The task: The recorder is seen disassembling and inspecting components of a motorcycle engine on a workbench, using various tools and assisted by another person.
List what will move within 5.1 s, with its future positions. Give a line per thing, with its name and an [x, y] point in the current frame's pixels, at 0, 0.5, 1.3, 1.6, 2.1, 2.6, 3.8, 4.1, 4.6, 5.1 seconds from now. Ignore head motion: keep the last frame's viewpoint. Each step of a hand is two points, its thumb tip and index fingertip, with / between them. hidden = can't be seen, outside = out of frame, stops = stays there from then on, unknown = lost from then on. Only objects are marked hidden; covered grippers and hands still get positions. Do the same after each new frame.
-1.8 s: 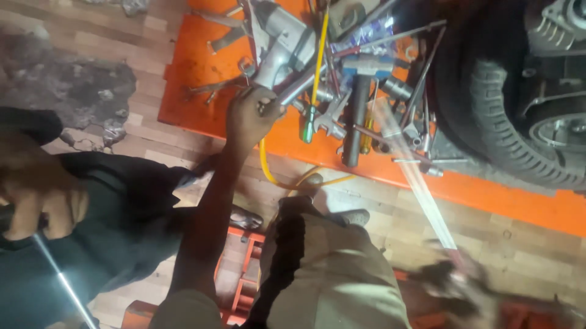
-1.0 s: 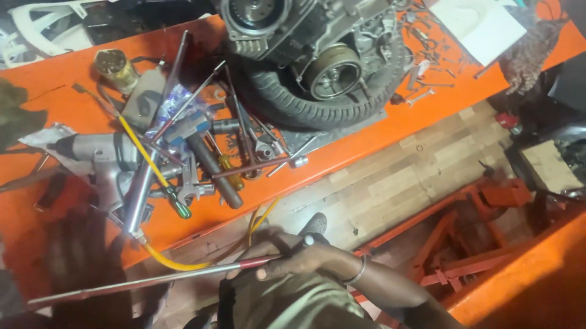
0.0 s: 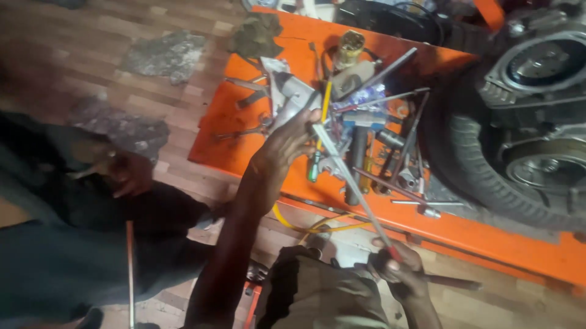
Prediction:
long red T-handle wrench: [360, 197] [323, 231] [354, 241] [393, 267] [341, 245] [359, 224] [456, 234] [456, 233] [448, 235] [446, 238]
long chrome tube: [353, 93] [353, 93] [353, 93] [353, 93] [353, 93] [353, 93] [349, 83] [349, 81] [330, 80] [330, 80]
blue-headed hammer with black handle: [359, 151] [359, 151] [359, 151] [359, 151] [359, 151] [359, 151] [359, 151] [359, 151] [361, 153] [353, 140]
left hand: [261, 145]/[291, 114] [141, 172]/[162, 114] [206, 148]/[236, 134] [161, 134]/[185, 125] [249, 140]/[304, 114] [306, 128]/[313, 121] [280, 107]/[278, 95] [278, 101]/[277, 88] [354, 197]/[351, 174] [335, 189]/[332, 147]
right hand: [397, 266]/[379, 243] [363, 276]/[346, 260] [393, 282]/[377, 264] [439, 304]/[419, 291] [391, 305]/[382, 296] [395, 265]/[376, 263] [440, 280]/[436, 274] [442, 282]/[437, 275] [434, 280]/[431, 274] [428, 282]/[425, 276]

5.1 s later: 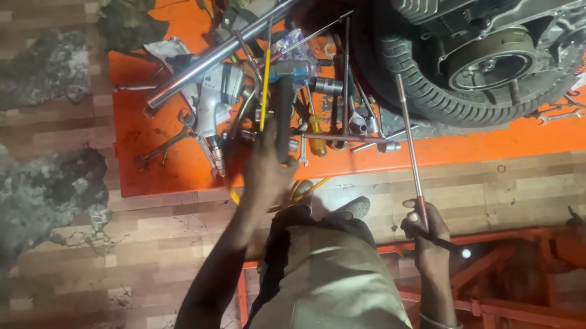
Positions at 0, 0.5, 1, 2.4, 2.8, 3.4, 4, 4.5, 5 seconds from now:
long red T-handle wrench: [413, 163] [404, 161] [405, 159] [387, 169] [393, 154] [418, 146] [455, 183] [447, 222] [480, 218]
blue-headed hammer with black handle: [285, 105] [268, 98] [274, 97] [286, 98] stops
brownish T-handle socket wrench: [343, 138] [343, 138] [343, 138] [343, 138] [343, 138] [343, 138] [328, 132] [291, 110] [291, 110]
left hand: [291, 161]/[269, 120] [279, 153]/[276, 129] [273, 154]/[278, 142] [269, 154]/[262, 143] [234, 164]/[233, 162] [303, 161]/[302, 148] [298, 138]/[311, 118] [354, 128]/[359, 113] [345, 105]/[344, 103]
right hand: [410, 212]/[406, 206] [405, 211]/[400, 204] [405, 213]/[401, 203] [408, 204]/[397, 202] [418, 199]/[405, 194] [443, 198]/[424, 194] [475, 233]/[454, 223] [479, 265]/[474, 263] [516, 265]/[509, 267]

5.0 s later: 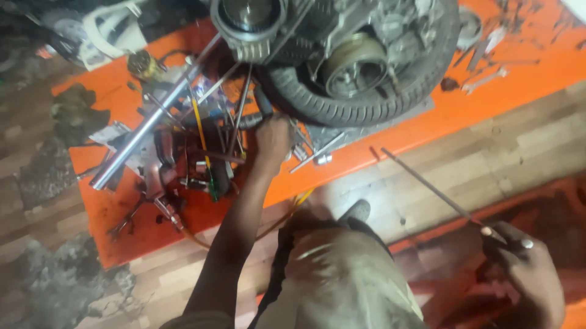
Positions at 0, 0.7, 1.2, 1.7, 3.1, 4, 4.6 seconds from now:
long red T-handle wrench: [444, 197] [450, 180] [425, 178] [454, 204] [444, 192] outside [488, 121]
left hand: [287, 126]/[287, 123] [301, 110]/[293, 112] [350, 136]/[355, 130] [305, 135]/[310, 133] unknown
right hand: [489, 237]/[485, 240] [501, 215]/[488, 204] [486, 220]/[468, 210] [501, 258]/[493, 244] [448, 181]/[450, 176] [487, 168]/[481, 165] [427, 160]/[429, 162]

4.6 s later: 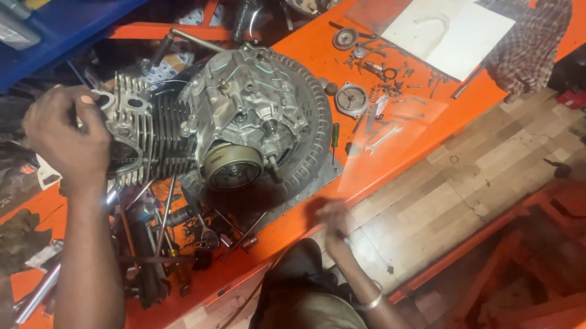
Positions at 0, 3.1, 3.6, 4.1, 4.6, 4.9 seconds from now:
long red T-handle wrench: [362, 160] [366, 191] [376, 133] [352, 148] [336, 213] [350, 222]
left hand: [83, 115]/[87, 111] [72, 115]/[81, 112] [117, 158]/[102, 156] outside/[180, 328] [180, 209]/[190, 193] [204, 184]/[223, 160]
right hand: [322, 210]/[326, 211] [366, 240]/[363, 226] [367, 173]/[365, 168] [353, 193]/[356, 178] [390, 254]/[385, 235] [392, 278]/[397, 257]

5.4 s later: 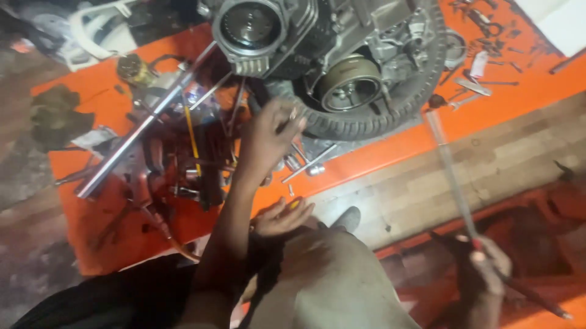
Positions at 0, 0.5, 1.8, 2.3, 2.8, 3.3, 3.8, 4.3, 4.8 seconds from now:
long red T-handle wrench: [457, 190] [457, 157] [399, 213] [398, 220] [404, 202] [430, 183] [431, 147] stops
left hand: [305, 120]/[302, 111] [257, 178]/[241, 164] [339, 149]/[345, 147] [328, 169]/[333, 165] [363, 144]/[372, 125] [404, 70]/[417, 76] [394, 49]/[408, 29] [388, 42]/[405, 26] [389, 41]/[406, 28]
right hand: [474, 252]/[459, 240] [476, 229]/[461, 222] [438, 262]/[432, 246] [441, 268]/[429, 254] [446, 268]/[441, 249] [433, 242]/[435, 226] [443, 205]/[453, 184] [455, 206]/[473, 170] [444, 211]/[442, 179]

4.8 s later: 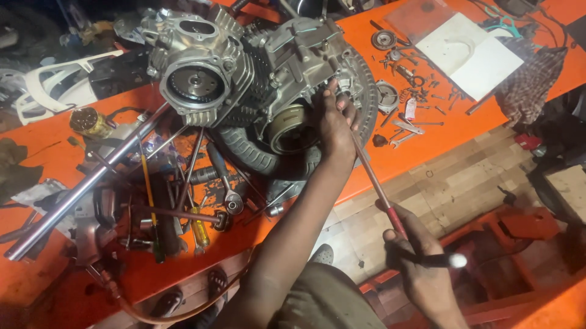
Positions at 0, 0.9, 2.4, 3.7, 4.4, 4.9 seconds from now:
long red T-handle wrench: [372, 175] [371, 176] [376, 172] [381, 177] [385, 169] [385, 171]
left hand: [326, 91]/[339, 80] [329, 90]/[338, 81] [327, 88]/[341, 85] [333, 98]/[352, 106] [346, 105]/[365, 115] [348, 106]/[365, 118]
right hand: [386, 236]/[383, 207] [389, 245]/[378, 208] [398, 236]/[400, 199] [399, 258]/[411, 254] [397, 257]/[410, 244] [406, 250]/[417, 251]

